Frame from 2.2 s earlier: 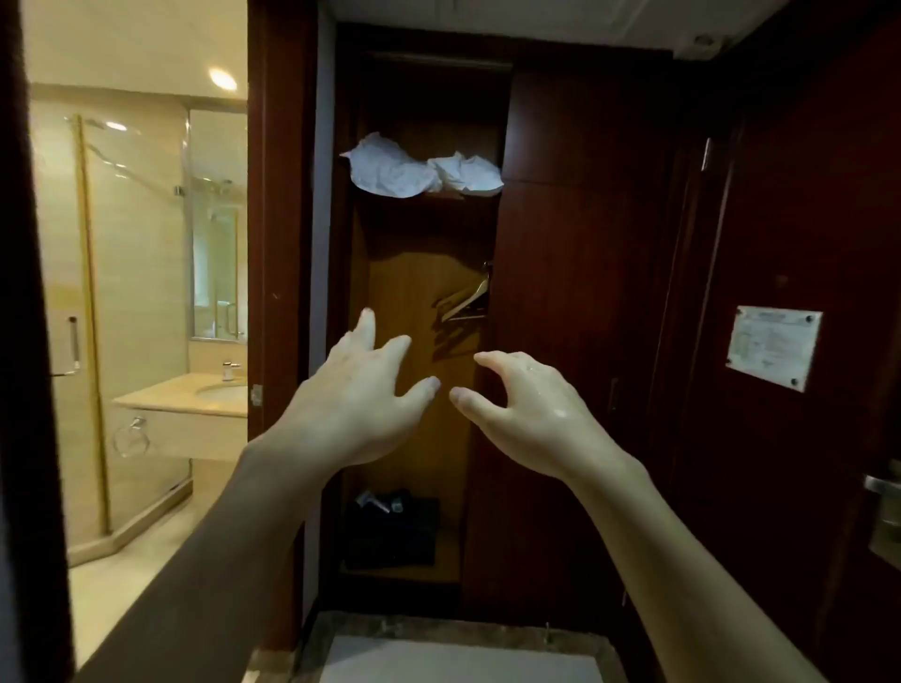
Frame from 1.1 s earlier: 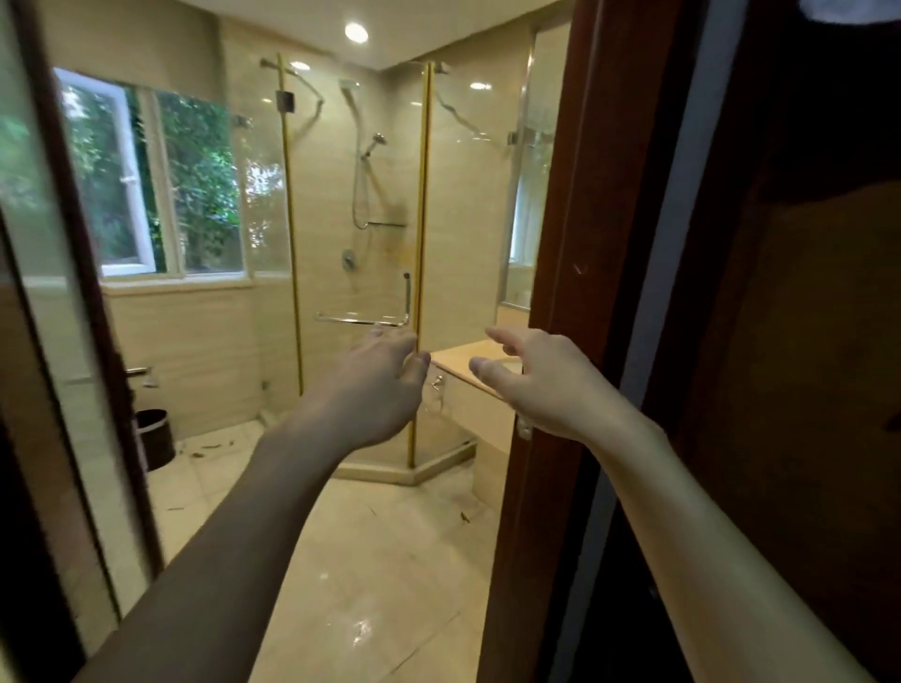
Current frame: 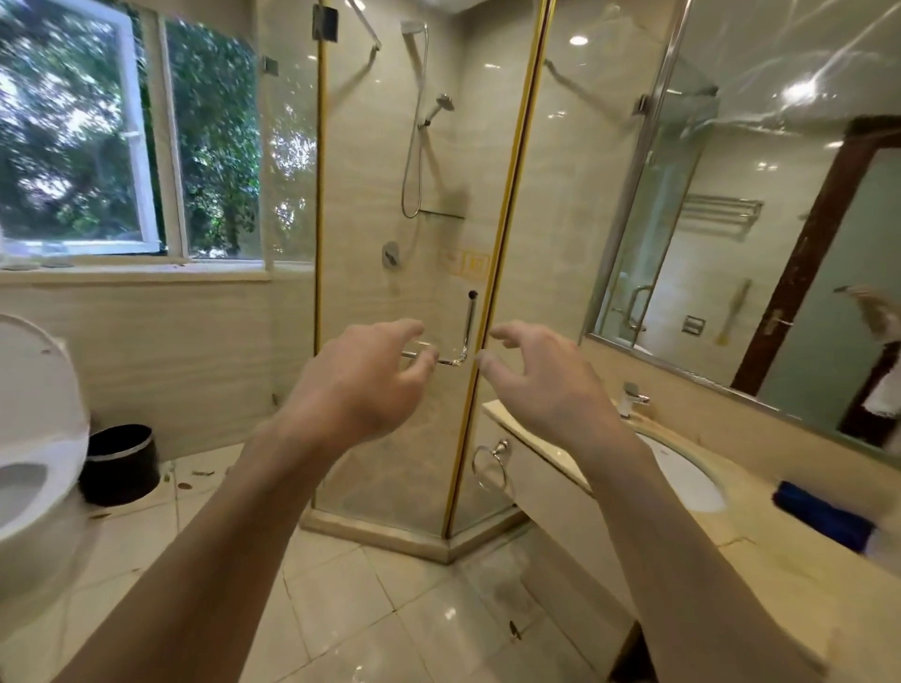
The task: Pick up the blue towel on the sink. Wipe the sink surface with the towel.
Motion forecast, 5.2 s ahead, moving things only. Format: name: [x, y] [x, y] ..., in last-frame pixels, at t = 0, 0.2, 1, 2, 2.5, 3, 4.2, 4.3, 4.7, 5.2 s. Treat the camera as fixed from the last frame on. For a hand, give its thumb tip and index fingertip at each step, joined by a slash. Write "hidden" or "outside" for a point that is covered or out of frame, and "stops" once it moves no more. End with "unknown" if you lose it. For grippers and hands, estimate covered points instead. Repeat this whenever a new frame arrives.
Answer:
blue towel: [822, 515] [822, 515] [822, 515] [822, 515] [822, 515] [817, 515] [705, 490] [693, 497] [713, 518] [719, 557]
left hand: [435, 344]/[426, 318] [468, 313]/[463, 302] [637, 301]/[641, 293] [753, 413]/[749, 421] [790, 481]/[782, 483] [800, 490]/[792, 495] [708, 443]/[712, 444] [699, 457]/[702, 455] [704, 482]/[704, 482] [729, 518]/[722, 524]
right hand: [477, 346]/[487, 322] [503, 319]/[509, 309] [651, 309]/[659, 311] [778, 437]/[780, 442] [827, 504]/[833, 522] [837, 504]/[840, 518] [718, 467]/[750, 478] [690, 477]/[720, 492] [727, 494]/[738, 507] [753, 545]/[756, 568]

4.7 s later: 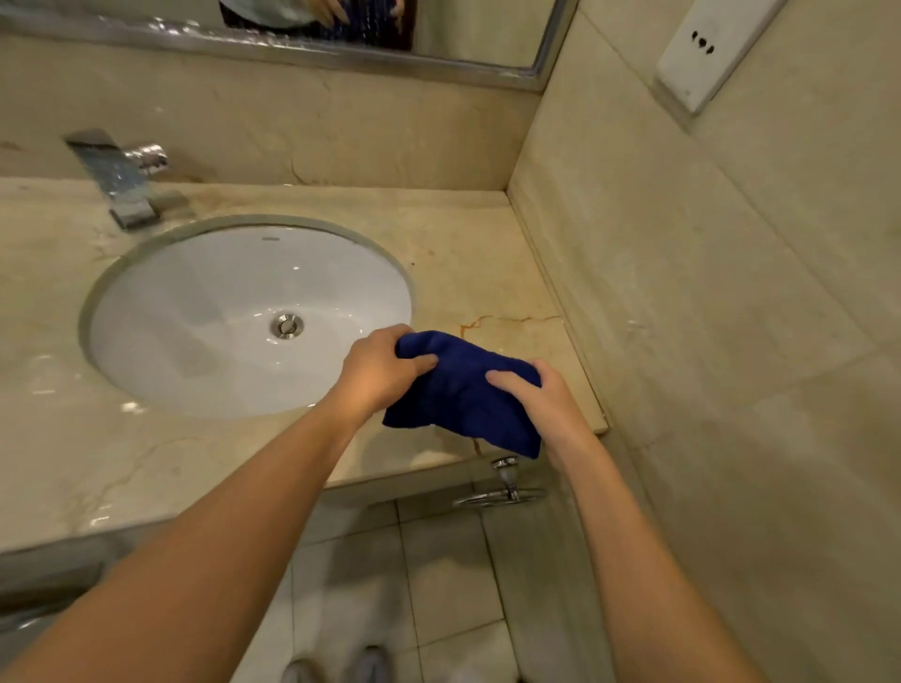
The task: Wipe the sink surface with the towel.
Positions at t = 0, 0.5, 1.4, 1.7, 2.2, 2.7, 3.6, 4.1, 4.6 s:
blue towel: [462, 390] [469, 394] [464, 390] [476, 387] [480, 390] [476, 388] [471, 356] [446, 62] outside
left hand: [431, 359]/[428, 355] [463, 355]/[455, 363] [474, 378]/[454, 373] [483, 362]/[470, 363] [479, 370]/[465, 371] [476, 372]/[460, 374] [458, 330]/[445, 329] [430, 6]/[445, 18] outside
right hand: [487, 373]/[499, 370] [502, 368]/[513, 388] [491, 376]/[514, 391] [500, 379]/[522, 406] [503, 387]/[524, 414] [501, 379]/[523, 405] [498, 353]/[524, 365] [515, 84]/[540, 116] outside

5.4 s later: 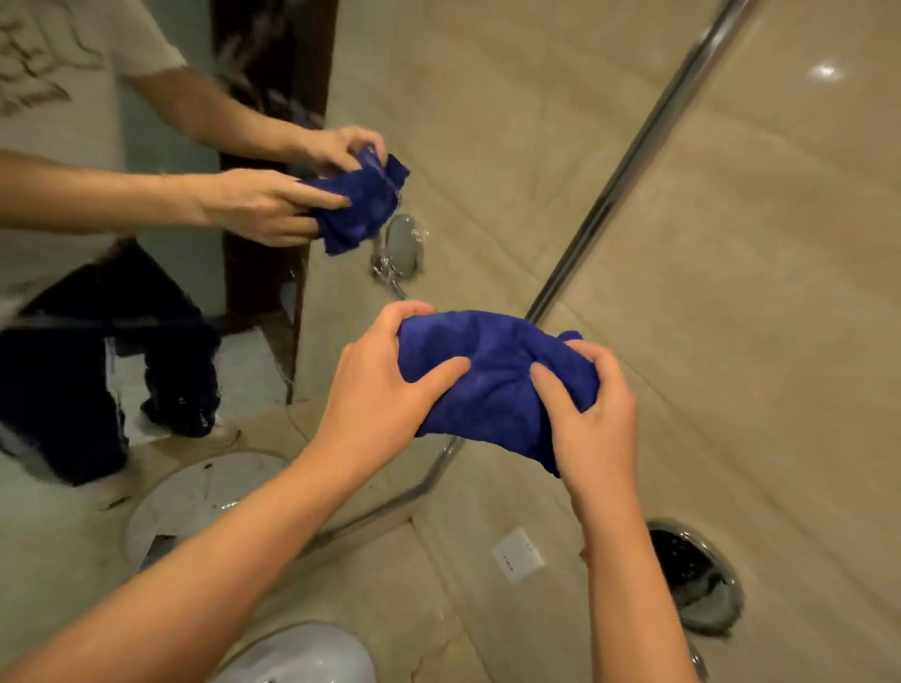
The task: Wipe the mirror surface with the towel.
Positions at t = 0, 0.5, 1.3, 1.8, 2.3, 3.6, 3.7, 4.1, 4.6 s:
blue towel: [494, 383] [594, 99] hidden hidden hidden hidden hidden hidden hidden
left hand: [467, 358]/[438, 313] [544, 5]/outside unknown
right hand: [538, 365]/[555, 347] [692, 63]/[751, 1] unknown

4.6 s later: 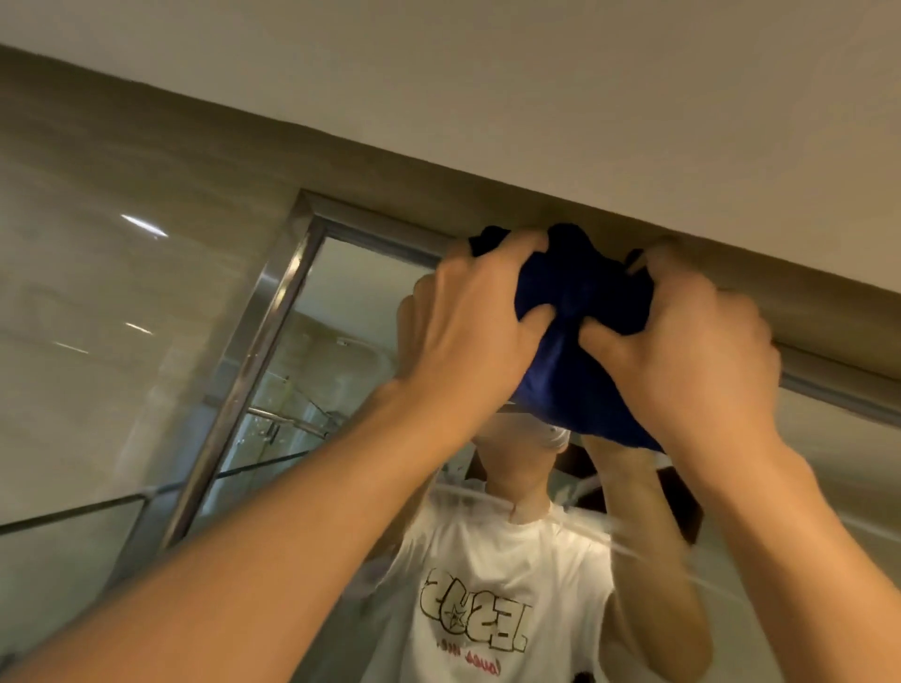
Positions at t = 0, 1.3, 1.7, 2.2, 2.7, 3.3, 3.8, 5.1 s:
blue towel: [574, 332] [763, 404] outside outside outside outside outside outside
left hand: [553, 298]/[553, 229] [750, 369]/[753, 298] outside outside outside outside outside outside
right hand: [580, 316]/[622, 290] [796, 379]/[838, 365] outside outside outside outside outside outside

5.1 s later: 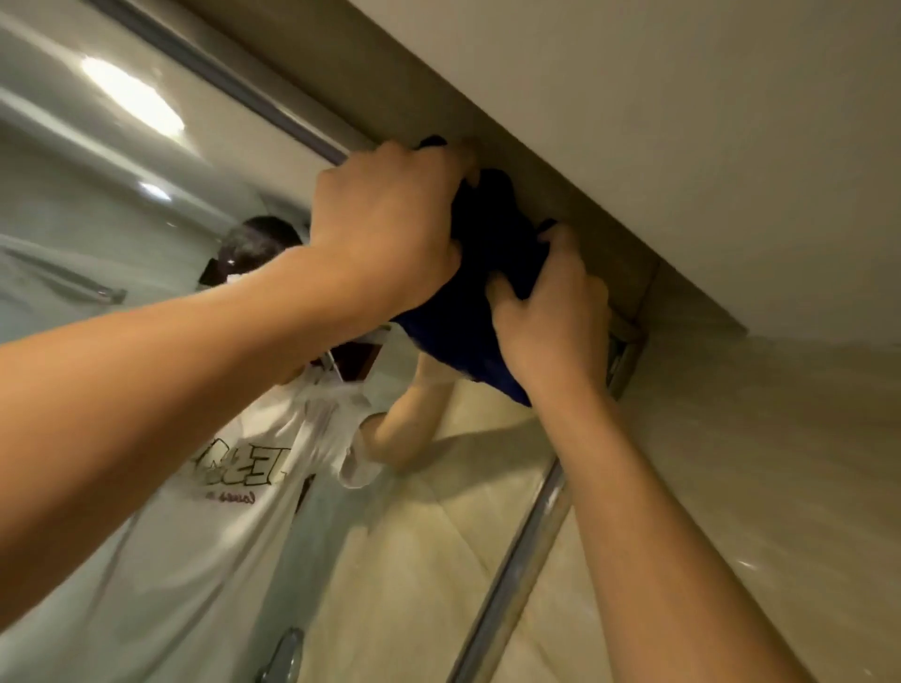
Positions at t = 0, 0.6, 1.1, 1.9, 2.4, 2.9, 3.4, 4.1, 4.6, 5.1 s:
blue towel: [476, 279] [610, 381] [659, 406] [582, 528] [631, 394] [553, 508] [628, 411] [539, 574] [600, 463] [554, 529]
left hand: [452, 216]/[470, 156] [609, 294]/[605, 255] [610, 402]/[593, 334] [585, 501]/[561, 476] [597, 406]/[592, 375] [561, 512]/[544, 497] [601, 393]/[597, 380] [549, 564]/[531, 545] [584, 455]/[573, 431] [561, 534]/[549, 505]
right hand: [493, 270]/[532, 235] [630, 347]/[640, 318] [657, 365]/[661, 307] [586, 463]/[584, 435] [646, 329]/[644, 307] [577, 474]/[574, 457] [636, 345]/[640, 315] [560, 524]/[558, 502] [610, 394]/[610, 370] [572, 470]/[576, 448]

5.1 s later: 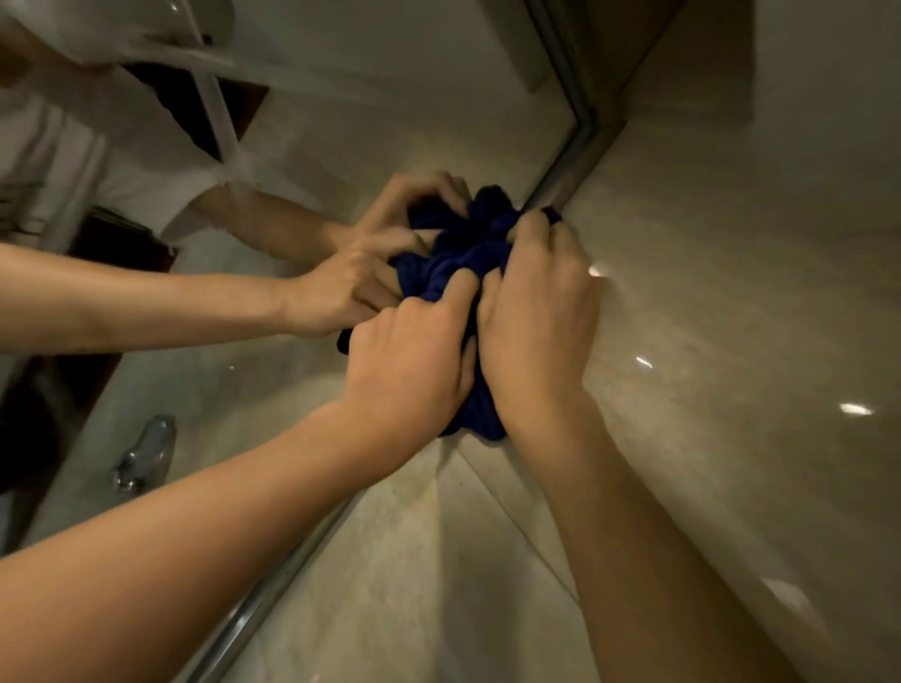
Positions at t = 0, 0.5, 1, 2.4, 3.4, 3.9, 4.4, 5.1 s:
blue towel: [472, 317] [560, 217] [519, 251] [488, 332] [326, 541] [414, 394] [280, 592] [373, 444]
left hand: [479, 321]/[471, 292] [537, 227]/[533, 182] [522, 255]/[512, 233] [466, 330]/[461, 296] [328, 534]/[326, 513] [419, 422]/[411, 362] [278, 589]/[301, 543] [373, 500]/[378, 451]
right hand: [505, 257]/[515, 234] [600, 154]/[610, 118] [554, 196]/[566, 166] [531, 259]/[531, 221] [360, 463]/[367, 436] [445, 345]/[455, 327] [323, 507]/[330, 485] [395, 410]/[404, 399]

